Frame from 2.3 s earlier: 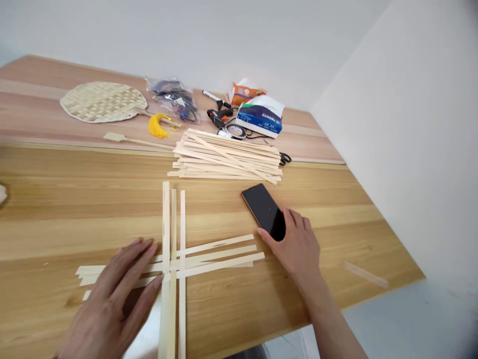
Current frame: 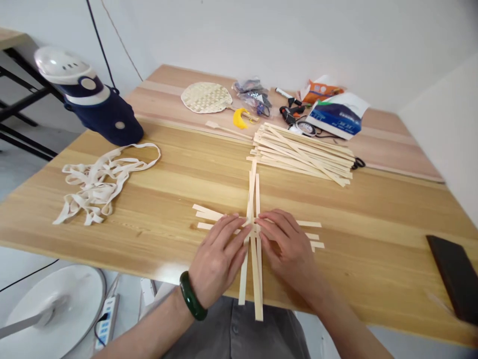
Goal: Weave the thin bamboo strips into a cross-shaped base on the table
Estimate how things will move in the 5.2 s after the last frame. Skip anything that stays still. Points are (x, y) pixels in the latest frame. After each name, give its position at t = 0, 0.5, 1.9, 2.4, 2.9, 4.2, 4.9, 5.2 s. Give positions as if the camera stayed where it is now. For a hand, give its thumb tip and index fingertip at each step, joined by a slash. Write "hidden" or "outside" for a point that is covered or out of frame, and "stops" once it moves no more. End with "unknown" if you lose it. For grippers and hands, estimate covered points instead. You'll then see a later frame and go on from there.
left hand: (244, 245)/(255, 228) (256, 249)/(253, 227) (232, 237)/(239, 224) (213, 222)/(222, 213) (213, 218)/(212, 221) (214, 219)/(214, 220) (221, 223)/(219, 222) (225, 225)/(217, 228)
right hand: (265, 232)/(252, 222) (257, 222)/(242, 209) (246, 238)/(241, 209) (247, 237)/(244, 206) stops

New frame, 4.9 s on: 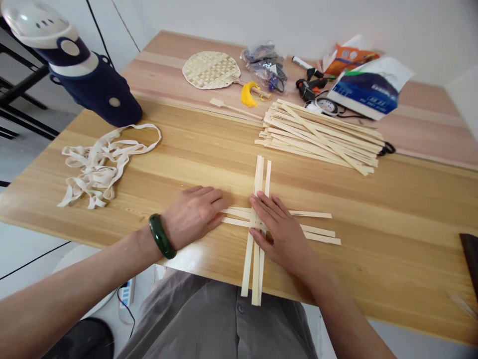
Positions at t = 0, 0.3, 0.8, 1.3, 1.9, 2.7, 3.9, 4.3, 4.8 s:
cross of woven bamboo strips: (258, 220) (259, 219) (259, 219) (260, 219) (260, 215) (257, 202) (263, 212) (263, 211) (259, 206)
left hand: (225, 212)/(223, 211) (230, 214)/(221, 217) (232, 223)/(237, 209) unknown
right hand: (253, 227)/(249, 194) (254, 227)/(249, 194) (252, 227)/(246, 198) (288, 223)/(282, 207) (272, 216)/(269, 194) (271, 222)/(263, 201) (282, 227)/(278, 227) (272, 224)/(270, 225) (270, 217)/(268, 222)

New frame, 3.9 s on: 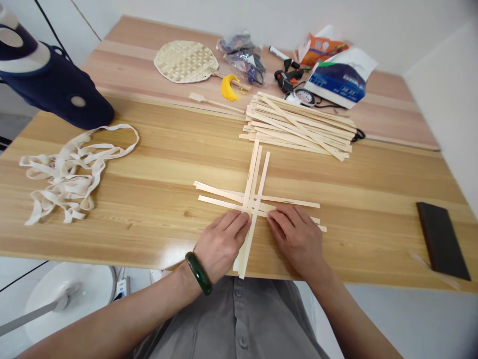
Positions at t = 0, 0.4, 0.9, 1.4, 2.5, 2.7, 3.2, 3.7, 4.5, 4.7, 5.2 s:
left hand: (245, 233)/(254, 223) (245, 233)/(254, 222) (243, 229)/(252, 220) (246, 226)/(253, 220) (233, 204)/(238, 196) (233, 205)/(239, 197) (232, 205)/(240, 194) (222, 188)/(225, 190) (232, 198)/(228, 200) (232, 195)/(229, 198) (232, 193)/(232, 188)
right hand: (272, 216)/(269, 217) (263, 214)/(262, 216) (261, 208)/(259, 213) (260, 204)/(258, 204) (267, 194)/(263, 189) (264, 189)/(259, 184) (247, 178)/(239, 179) (248, 179)/(239, 177) (250, 179)/(239, 179) (249, 180)/(240, 182) (245, 188)/(240, 191)

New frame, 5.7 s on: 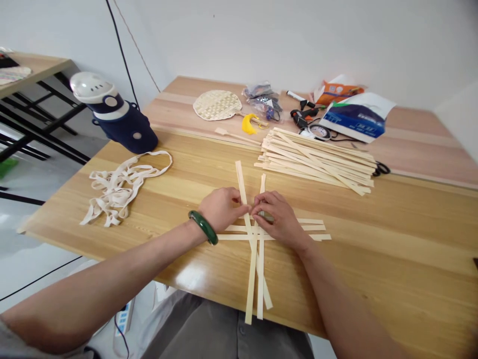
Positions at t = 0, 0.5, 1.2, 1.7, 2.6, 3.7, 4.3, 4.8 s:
left hand: (249, 207)/(241, 209) (245, 213)/(243, 209) (237, 202)/(237, 176) (232, 214)/(239, 205) (240, 242)/(253, 229) (249, 242)/(256, 229) (247, 237)/(255, 226) (249, 251)/(257, 240)
right hand: (254, 214)/(253, 219) (251, 217)/(253, 220) (253, 215)/(254, 219) (253, 215)/(255, 220) (268, 268)/(245, 260) (284, 249)/(275, 227) (276, 241)/(273, 222) (275, 241)/(270, 238)

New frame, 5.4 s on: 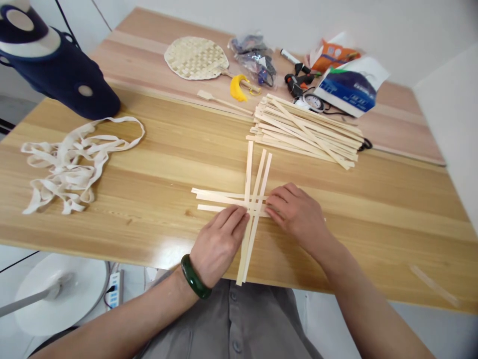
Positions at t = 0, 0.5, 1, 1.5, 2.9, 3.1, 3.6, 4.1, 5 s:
left hand: (242, 230)/(250, 216) (239, 233)/(248, 216) (240, 235)/(249, 217) (241, 238)/(248, 219) (242, 234)/(249, 216) (242, 225)/(249, 215) (237, 212)/(240, 199) (238, 216)/(247, 203) (239, 214)/(247, 207)
right hand: (267, 204)/(267, 208) (268, 200)/(268, 204) (242, 202)/(244, 201) (240, 200)/(242, 200) (241, 193)/(239, 193) (268, 194)/(264, 194) (277, 217)/(272, 211) (280, 214)/(268, 206) (274, 217)/(266, 207)

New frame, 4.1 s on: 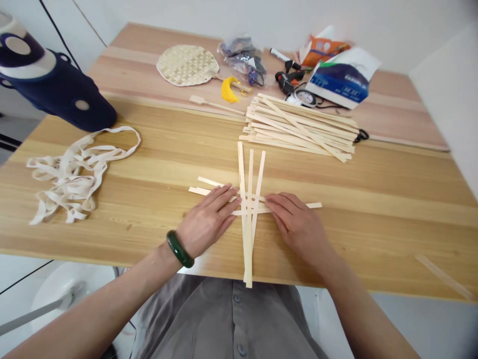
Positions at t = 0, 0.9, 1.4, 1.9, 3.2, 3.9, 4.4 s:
left hand: (234, 215)/(242, 202) (235, 213)/(242, 206) (246, 231)/(254, 214) (246, 229)/(251, 219) (248, 234)/(251, 205) (248, 236)/(252, 205) (248, 236)/(246, 208)
right hand: (276, 211)/(263, 203) (270, 215)/(261, 205) (265, 217)/(260, 198) (257, 232)/(251, 226) (270, 230)/(258, 226) (243, 228)/(250, 184) (240, 222)/(239, 188)

